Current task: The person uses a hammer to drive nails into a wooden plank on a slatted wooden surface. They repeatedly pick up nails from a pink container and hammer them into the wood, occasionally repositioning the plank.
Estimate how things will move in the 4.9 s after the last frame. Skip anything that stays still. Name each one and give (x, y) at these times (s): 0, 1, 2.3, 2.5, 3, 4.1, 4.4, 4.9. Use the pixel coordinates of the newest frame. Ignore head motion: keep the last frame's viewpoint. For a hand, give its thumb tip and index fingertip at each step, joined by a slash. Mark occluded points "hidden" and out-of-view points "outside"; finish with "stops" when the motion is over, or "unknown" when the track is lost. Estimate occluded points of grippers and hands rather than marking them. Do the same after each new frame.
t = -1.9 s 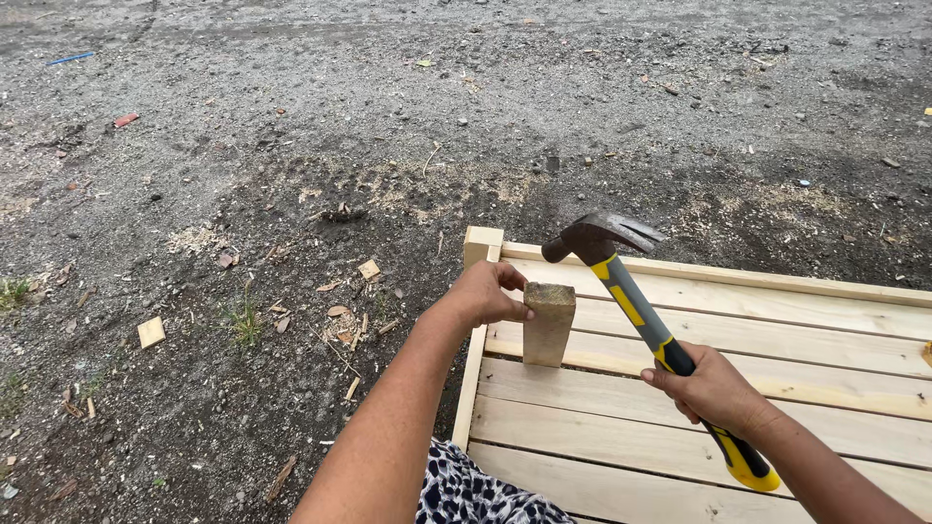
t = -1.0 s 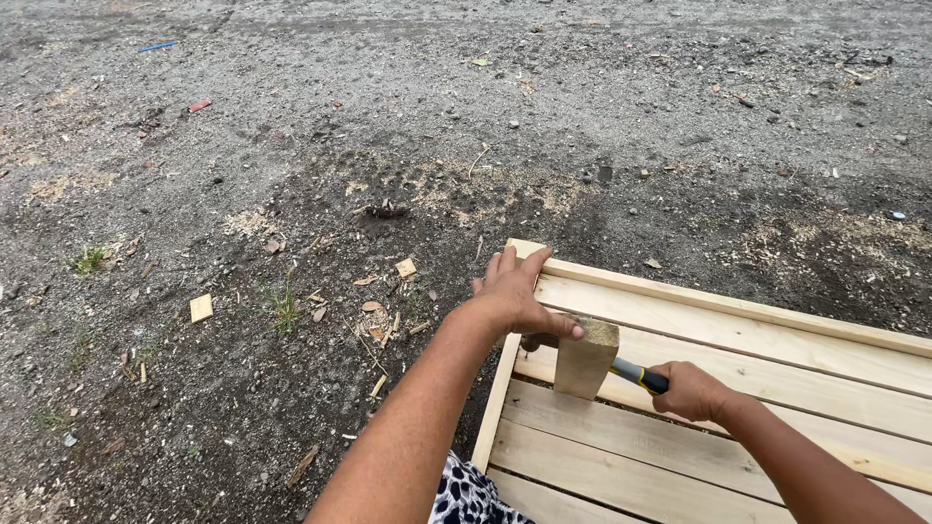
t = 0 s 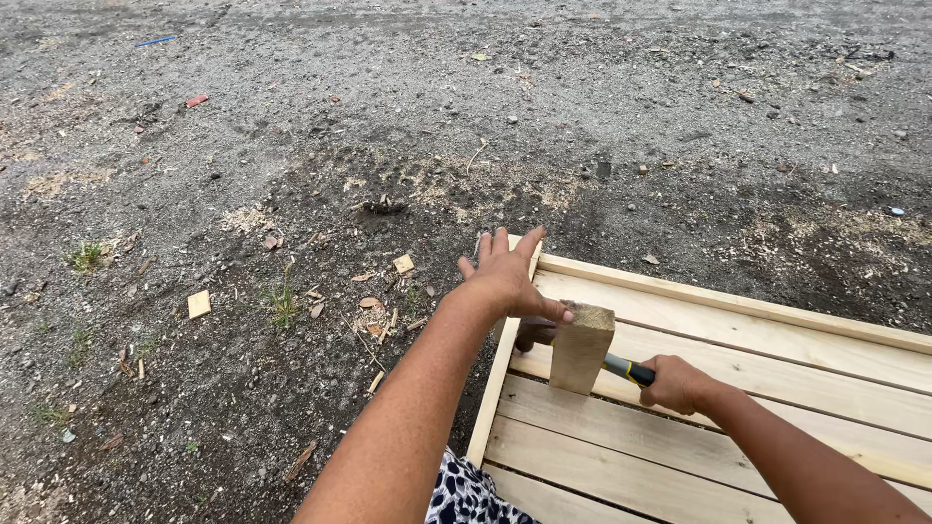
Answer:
claw hammer with yellow, gray and black handle: (620, 367) (619, 365) (640, 368) (646, 334) (681, 299) (586, 392) (574, 429) (572, 415)
left hand: (572, 331)/(539, 229) (574, 321)/(537, 224) (573, 336)/(579, 302) (597, 340)/(603, 303) (547, 340)/(524, 271) (488, 325)/(474, 263) (492, 311)/(477, 264) (499, 274)/(483, 250)
right hand: (648, 401)/(652, 393) (650, 402)/(651, 396) (645, 414)/(659, 415) (636, 376)/(651, 378) (640, 346)/(655, 355) (568, 423)/(585, 440) (565, 463)/(590, 483) (560, 441)/(581, 466)

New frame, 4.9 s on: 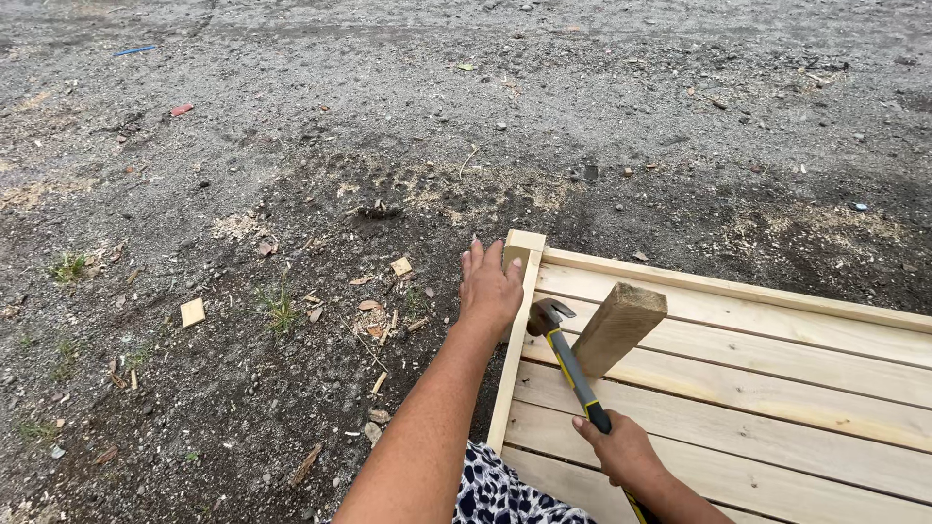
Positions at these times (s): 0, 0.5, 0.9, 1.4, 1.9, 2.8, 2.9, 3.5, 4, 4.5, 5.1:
claw hammer with yellow, gray and black handle: (585, 396) (593, 384) (591, 385) (596, 382) (602, 384) (677, 424) (679, 428) (707, 414) (695, 420) (656, 423) (690, 415)
short wooden block: (619, 329) (619, 329) (619, 329) (619, 329) (619, 329) (659, 327) (648, 337) (552, 322) (562, 324) (571, 326) (575, 303)
left hand: (515, 262)/(497, 242) (527, 261)/(507, 243) (515, 248)/(494, 232) (515, 249)/(488, 232) (517, 245)/(490, 226) (665, 331)/(667, 298) (653, 331)/(660, 305) (520, 311)/(516, 280) (551, 313)/(549, 279) (557, 318)/(558, 277) (573, 282)/(585, 234)
right hand: (576, 421)/(596, 445) (582, 410)/(603, 436) (580, 408)/(609, 435) (585, 395)/(612, 427) (598, 400)/(625, 436) (687, 440)/(705, 434) (691, 443)/(709, 440) (709, 429)/(732, 427) (696, 434)/(718, 431) (658, 434)/(681, 429) (697, 430)/(717, 429)

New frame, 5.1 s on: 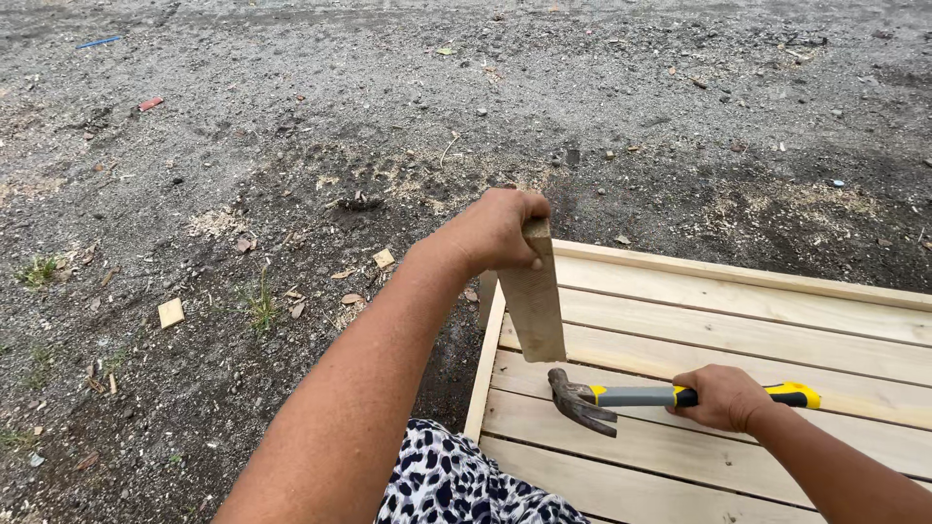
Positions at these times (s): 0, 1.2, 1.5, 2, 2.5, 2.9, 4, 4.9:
claw hammer with yellow, gray and black handle: (663, 396) (645, 344) (605, 348) (600, 359) (608, 379) (612, 379) (637, 421) (644, 423)
short wooden block: (533, 291) (552, 340) (557, 340) (561, 337) (579, 344) (585, 344) (608, 373) (603, 365)
left hand: (537, 270)/(548, 221) (549, 318)/(558, 271) (553, 322)/(556, 280) (554, 305)/(561, 262) (582, 313)/(592, 271) (582, 314)/(599, 273) (610, 381)/(608, 335) (610, 369)/(611, 324)
right hand: (669, 410)/(688, 408) (638, 365)/(657, 373) (589, 363)/(609, 369) (575, 365)/(594, 368) (580, 379)/(601, 389) (576, 372)/(597, 377) (604, 423)/(628, 449) (619, 434)/(638, 456)

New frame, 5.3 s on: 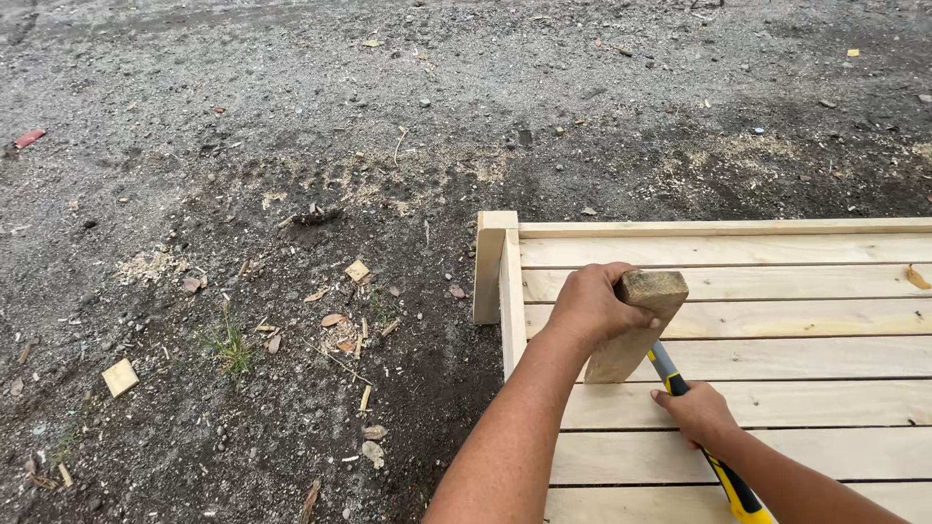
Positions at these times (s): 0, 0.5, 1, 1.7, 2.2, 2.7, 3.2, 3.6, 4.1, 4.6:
claw hammer with yellow, gray and black handle: (668, 373) (662, 371) (768, 309) (799, 351) (779, 373) (797, 373) (729, 445) (592, 419) (599, 403) (606, 412)
short wooden block: (635, 326) (632, 331) (627, 323) (620, 332) (618, 337) (619, 336) (616, 322) (625, 341) (637, 347) (636, 347)
left hand: (654, 325)/(643, 281) (643, 328)/(635, 294) (635, 314)/(622, 284) (628, 318)/(609, 286) (620, 328)/(608, 298) (609, 335)/(601, 304) (591, 324)/(582, 293) (601, 322)/(586, 286) (616, 331)/(638, 291) (640, 324)/(651, 304)
right hand: (651, 392)/(672, 411) (642, 379)/(663, 376) (752, 323)/(755, 339) (772, 374)/(806, 392) (755, 397)/(772, 411) (776, 397)/(775, 408) (713, 465)/(733, 469) (589, 441)/(606, 429) (590, 423)/(603, 423) (601, 437)/(612, 448)

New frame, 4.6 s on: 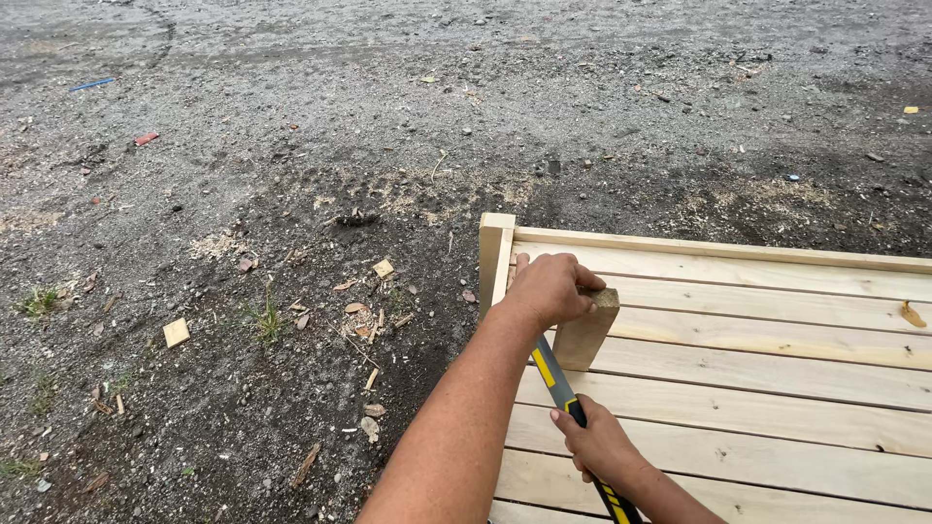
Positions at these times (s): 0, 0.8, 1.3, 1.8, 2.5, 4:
claw hammer with yellow, gray and black handle: (562, 393) (641, 409) (662, 390) (669, 347) (568, 414) (563, 392)
short wooden block: (585, 329) (535, 335) (581, 329) (604, 331) (625, 315) (602, 333)
left hand: (587, 306)/(601, 292) (501, 338)/(494, 304) (578, 316)/(573, 288) (598, 328)/(601, 295) (630, 318)/(631, 295) (608, 320)/(622, 295)
right hand: (552, 413)/(565, 428) (626, 427)/(645, 447) (652, 394)/(649, 420) (652, 350)/(649, 373) (545, 422)/(556, 424) (545, 396)/(563, 407)

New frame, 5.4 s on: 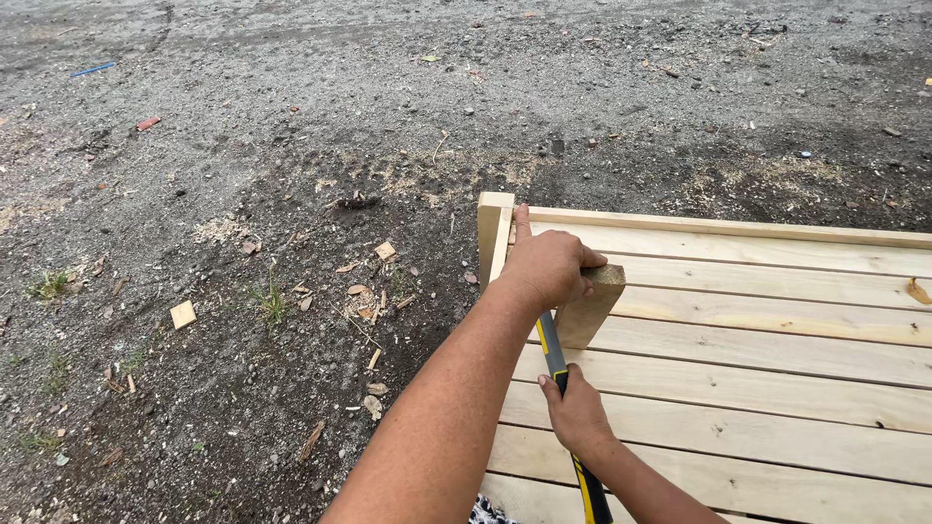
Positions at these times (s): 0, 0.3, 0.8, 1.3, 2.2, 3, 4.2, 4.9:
claw hammer with yellow, gray and black handle: (555, 364) (558, 390) (589, 402) (661, 397) (615, 378) (615, 376) (549, 370) (569, 343)
short wooden block: (588, 306) (586, 318) (514, 314) (510, 311) (543, 306) (536, 271) (483, 290) (483, 282)
left hand: (585, 288)/(602, 266) (602, 283)/(608, 268) (474, 314)/(473, 282) (486, 319)/(485, 287) (522, 304)/(531, 274) (514, 266)/(517, 236) (490, 242)/(479, 234) (487, 237)/(478, 225)
right hand: (539, 368)/(559, 375) (544, 397)/(565, 405) (590, 424)/(610, 419) (647, 416)/(662, 412) (594, 386)/(605, 404) (590, 384)/(605, 402) (534, 395)/(551, 392) (550, 362)/(568, 374)

